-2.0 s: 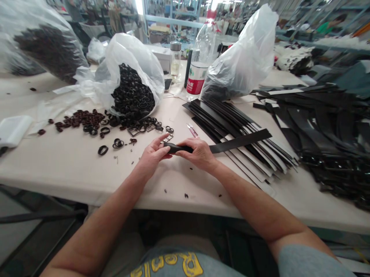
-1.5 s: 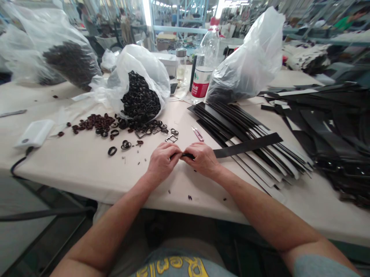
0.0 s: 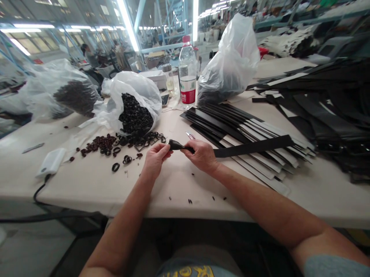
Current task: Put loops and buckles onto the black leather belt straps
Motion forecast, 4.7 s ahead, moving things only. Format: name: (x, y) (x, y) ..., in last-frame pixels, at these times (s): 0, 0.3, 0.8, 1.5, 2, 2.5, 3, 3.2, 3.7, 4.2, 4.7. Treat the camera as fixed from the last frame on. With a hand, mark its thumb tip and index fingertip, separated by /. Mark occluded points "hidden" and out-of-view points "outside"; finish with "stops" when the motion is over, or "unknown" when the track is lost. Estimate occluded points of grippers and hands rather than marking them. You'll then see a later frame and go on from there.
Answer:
black leather belt strap: (230, 152) (227, 152) (229, 152) (238, 151) (244, 153) (243, 153) (245, 152) (244, 152) (246, 153) (245, 154) (241, 159)
metal belt buckle: hidden hidden hidden hidden (169, 147) (169, 146) (167, 142) (166, 140) (161, 147) (161, 142) (179, 141)
black belt loop: (170, 145) (174, 149) (178, 147) hidden hidden hidden hidden hidden hidden hidden hidden
left hand: (172, 146)/(168, 149) (172, 148)/(172, 144) (176, 149)/(173, 149) (168, 144)/(166, 146) (166, 148)/(168, 148) (172, 149)/(167, 148) (167, 146)/(171, 142) (163, 143)/(166, 136) (157, 149)/(159, 148) (160, 138)/(160, 139) (176, 138)/(176, 139)
right hand: (182, 149)/(185, 150) (179, 153)/(183, 154) (181, 152)/(183, 151) (183, 148)/(183, 144) stops

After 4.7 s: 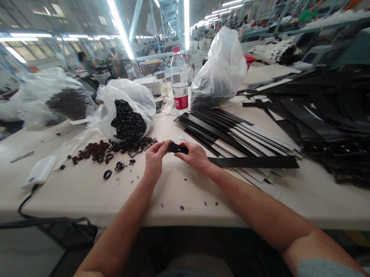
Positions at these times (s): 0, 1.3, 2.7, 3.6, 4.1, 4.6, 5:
black leather belt strap: (231, 162) (213, 168) (219, 169) (227, 171) (209, 161) (188, 132) (176, 129)
black belt loop: hidden hidden hidden hidden (177, 149) (184, 137) (174, 135)
left hand: (168, 144)/(168, 144) (173, 147)/(163, 137) (163, 142)/(171, 145) (173, 153)/(172, 151) (161, 142)/(158, 146) (173, 154)/(170, 150) (173, 152)/(172, 150)
right hand: (175, 154)/(178, 149) (175, 152)/(175, 154) (175, 148)/(179, 153) (174, 155)/(180, 160) (168, 167)/(168, 166) (186, 134)/(188, 142) (181, 147)/(177, 143)

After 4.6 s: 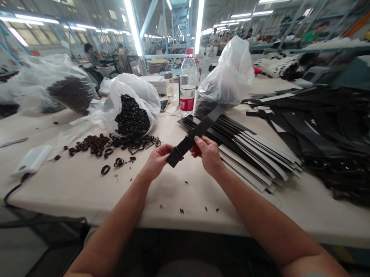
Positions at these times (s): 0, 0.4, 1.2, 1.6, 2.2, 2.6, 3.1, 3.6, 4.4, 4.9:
black leather belt strap: (195, 135) (183, 130) (188, 126) (188, 129) (179, 136) (174, 139) (171, 139) (169, 141) (173, 141) (175, 140)
metal belt buckle: (179, 153) (175, 147) (187, 146) (188, 154) (181, 161) (180, 166) stops
black belt loop: (190, 139) (180, 135) (187, 135) (189, 138) (179, 143) (175, 147) hidden hidden hidden (176, 146)
black belt loop: hidden hidden hidden (157, 161) (171, 147) (175, 151) (177, 153) (176, 154) (177, 155) (179, 157)
left hand: (178, 155)/(175, 151) (178, 153)/(176, 151) (182, 151)/(181, 153) (156, 152)/(153, 154) (170, 148)/(167, 150) (174, 152)/(170, 149) (177, 155)/(173, 152) (175, 156)/(171, 153) (176, 157)/(174, 154) (178, 161)/(176, 158)
right hand: (193, 137)/(193, 144) (186, 149)/(181, 144) (185, 144)/(181, 148) (185, 144)/(183, 148) (176, 154)/(177, 159) (173, 159)/(175, 164) (172, 160)/(175, 166) (171, 162)/(175, 167) (174, 162)/(175, 166) (175, 163)/(175, 163)

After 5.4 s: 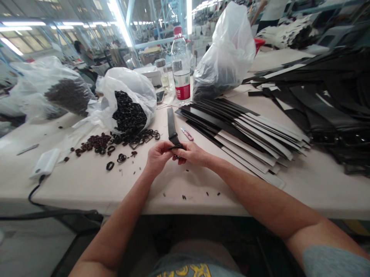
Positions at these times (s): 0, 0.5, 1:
left hand: (176, 151)/(173, 150) (175, 149)/(176, 150) (162, 135)/(169, 140)

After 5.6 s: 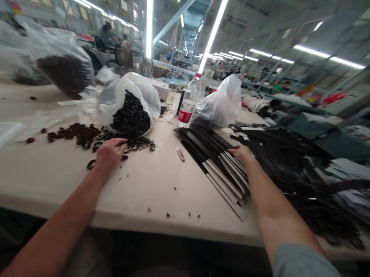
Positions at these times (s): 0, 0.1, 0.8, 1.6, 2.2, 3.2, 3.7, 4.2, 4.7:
black leather belt strap: hidden hidden hidden (199, 155) (200, 163) (205, 176) (207, 179) (210, 181) (217, 180)
black leather belt strap: hidden hidden hidden (200, 156) (210, 156) stops
left hand: (126, 144)/(127, 142) (127, 144)/(128, 142) (128, 146)/(129, 144) (132, 147)/(133, 146) (155, 151)/(154, 153) (163, 165)/(164, 157) (165, 167)/(165, 169) (166, 166)/(165, 168) (165, 173)/(167, 172)

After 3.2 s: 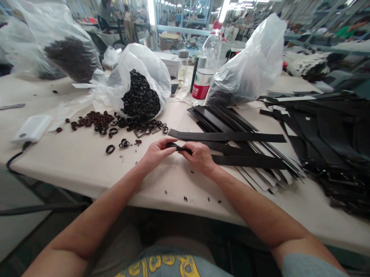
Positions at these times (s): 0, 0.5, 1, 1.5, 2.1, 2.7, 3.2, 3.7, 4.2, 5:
black leather belt strap: (225, 160) (228, 163) (232, 165) (241, 164) (238, 164) (237, 165) (233, 161) (240, 164) (245, 170) (244, 170)
black belt loop: hidden hidden hidden hidden (169, 130) (177, 140) (173, 146) (181, 142) (184, 146) hidden
left hand: (176, 149)/(177, 141) (178, 151)/(178, 153) (178, 150)/(178, 152) (179, 157)/(180, 157) (171, 132)/(169, 134) (178, 138)/(177, 133) (174, 138)/(175, 141) (181, 140)/(180, 139) (184, 147)/(185, 146) (162, 145)/(162, 140)
right hand: (179, 151)/(182, 153) (178, 154)/(182, 157) (179, 155)/(183, 157) (189, 146)/(191, 147) (189, 144)/(190, 145) (188, 147)/(189, 147) (185, 150)/(187, 151) (188, 146)/(191, 147) (185, 151)/(185, 142) (190, 147)/(192, 148)

